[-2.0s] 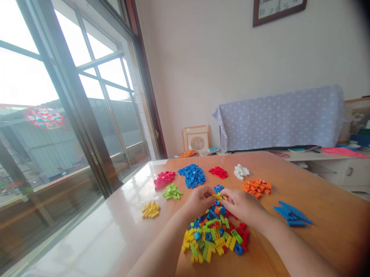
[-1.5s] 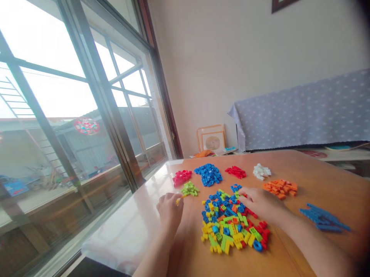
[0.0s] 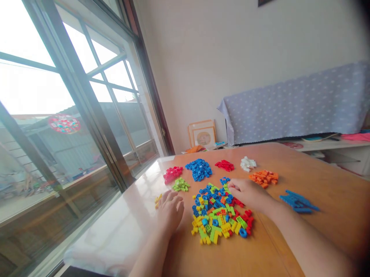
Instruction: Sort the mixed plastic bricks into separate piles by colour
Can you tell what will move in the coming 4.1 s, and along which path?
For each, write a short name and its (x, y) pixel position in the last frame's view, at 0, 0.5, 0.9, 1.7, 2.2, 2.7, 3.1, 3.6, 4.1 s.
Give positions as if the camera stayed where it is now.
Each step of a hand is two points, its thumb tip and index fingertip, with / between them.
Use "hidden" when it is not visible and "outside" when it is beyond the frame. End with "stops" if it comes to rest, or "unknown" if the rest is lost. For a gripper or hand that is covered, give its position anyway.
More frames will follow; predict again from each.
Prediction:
pile of mixed-colour bricks: (220, 212) (225, 211) (229, 209) (233, 206) (229, 207) (225, 208) (222, 205) stops
left hand: (181, 203)/(183, 202) (226, 255)/(218, 205) (231, 230)/(220, 196) (247, 233)/(230, 196) unknown
right hand: (232, 190)/(233, 194) (231, 190)/(232, 194) (232, 187)/(233, 191) (241, 173)/(240, 178) (226, 187)/(227, 192) (227, 186)/(229, 192) (228, 186)/(232, 193) (229, 186)/(233, 193) (233, 217)/(231, 214)

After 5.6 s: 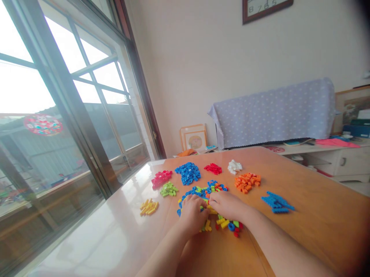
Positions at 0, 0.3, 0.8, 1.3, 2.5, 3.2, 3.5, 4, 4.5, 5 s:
yellow plastic brick: (209, 204) (208, 203) (206, 204) (178, 202) hidden hidden hidden hidden hidden hidden
left hand: (207, 212)/(207, 211) (206, 206)/(206, 209) (205, 207)/(205, 203) (182, 201)/(184, 200) (170, 209)/(173, 207) (174, 202)/(178, 200) (178, 204)/(176, 204) (180, 202)/(177, 203) (185, 184)/(182, 186) (190, 176)/(190, 178)
right hand: (212, 202)/(214, 208) (215, 205)/(211, 203) (212, 204)/(211, 206) (210, 203)/(210, 202) (213, 199)/(212, 201) (214, 196)/(215, 199) (214, 197)/(215, 201) (215, 197)/(214, 201) (216, 196)/(215, 200) (216, 195)/(214, 197)

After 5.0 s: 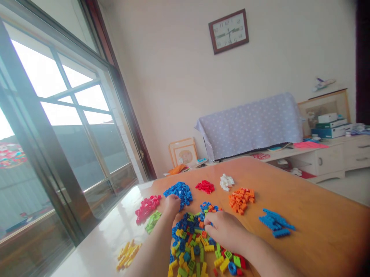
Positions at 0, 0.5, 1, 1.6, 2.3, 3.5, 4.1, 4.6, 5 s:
left hand: (180, 201)/(180, 204) (177, 206)/(176, 207) (171, 229)/(175, 223) (175, 240)/(181, 232) (181, 237)/(182, 233) (184, 235)/(186, 233) (195, 235)/(199, 237) outside/(239, 254) (234, 249)/(237, 247)
right hand: (210, 227)/(208, 229) (211, 226)/(210, 229) (214, 225)/(212, 228) (210, 229)/(211, 231) (210, 229)/(212, 232) (234, 229)/(231, 228) (230, 227)/(230, 228) (229, 216)/(230, 219) (227, 214)/(227, 217)

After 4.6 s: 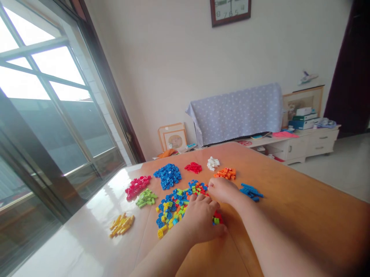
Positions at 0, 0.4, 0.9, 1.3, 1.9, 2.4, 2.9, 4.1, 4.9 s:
left hand: (226, 232)/(219, 216) (215, 213)/(218, 212) (204, 199)/(205, 198) (192, 185)/(192, 188) (190, 184)/(192, 189) (195, 188)/(195, 189) (188, 188)/(188, 183) (190, 187)/(190, 185) (190, 187)/(190, 187)
right hand: (213, 190)/(213, 192) (212, 188)/(211, 190) (213, 193)/(214, 195) (204, 194)/(203, 194) (196, 191)/(194, 190) (197, 191)/(196, 190) (199, 200)/(197, 200) (195, 185)/(195, 185) (192, 186)/(193, 186)

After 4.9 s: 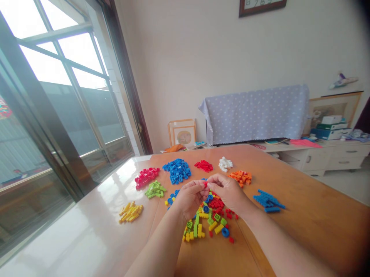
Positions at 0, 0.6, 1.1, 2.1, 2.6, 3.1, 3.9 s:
small red brick: (205, 185) (206, 187) (207, 183) (203, 174) (201, 169) hidden hidden
left hand: (206, 185)/(206, 185) (207, 187)/(205, 186) (208, 186)/(206, 185) (206, 172)/(203, 177) (203, 167)/(202, 168) (203, 164)/(202, 165) (200, 173)/(198, 172)
right hand: (209, 185)/(208, 184) (209, 187)/(207, 186) (210, 185)/(207, 183) (225, 171)/(220, 174) (236, 166)/(233, 168) (238, 164)/(236, 168) (226, 173)/(222, 175)

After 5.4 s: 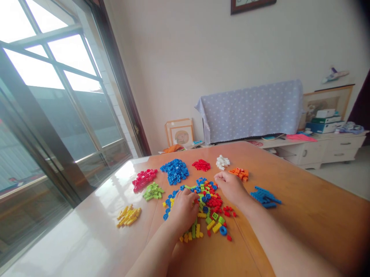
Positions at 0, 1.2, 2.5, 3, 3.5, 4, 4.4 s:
small orange brick: hidden (196, 191) (228, 173) (230, 175) hidden hidden hidden
small orange brick: hidden hidden hidden hidden (186, 188) (201, 190) (236, 174)
left hand: (197, 204)/(201, 202) (198, 197)/(196, 190) (177, 183)/(176, 183) (181, 185)/(180, 185) (188, 191)/(186, 187) (196, 195)/(194, 189) (184, 186)/(182, 185)
right hand: (217, 179)/(215, 181) (199, 191)/(201, 194) (230, 174)/(229, 172) (234, 180)/(231, 176) (212, 182)/(210, 182) (205, 191)/(201, 189) (238, 180)/(237, 180)

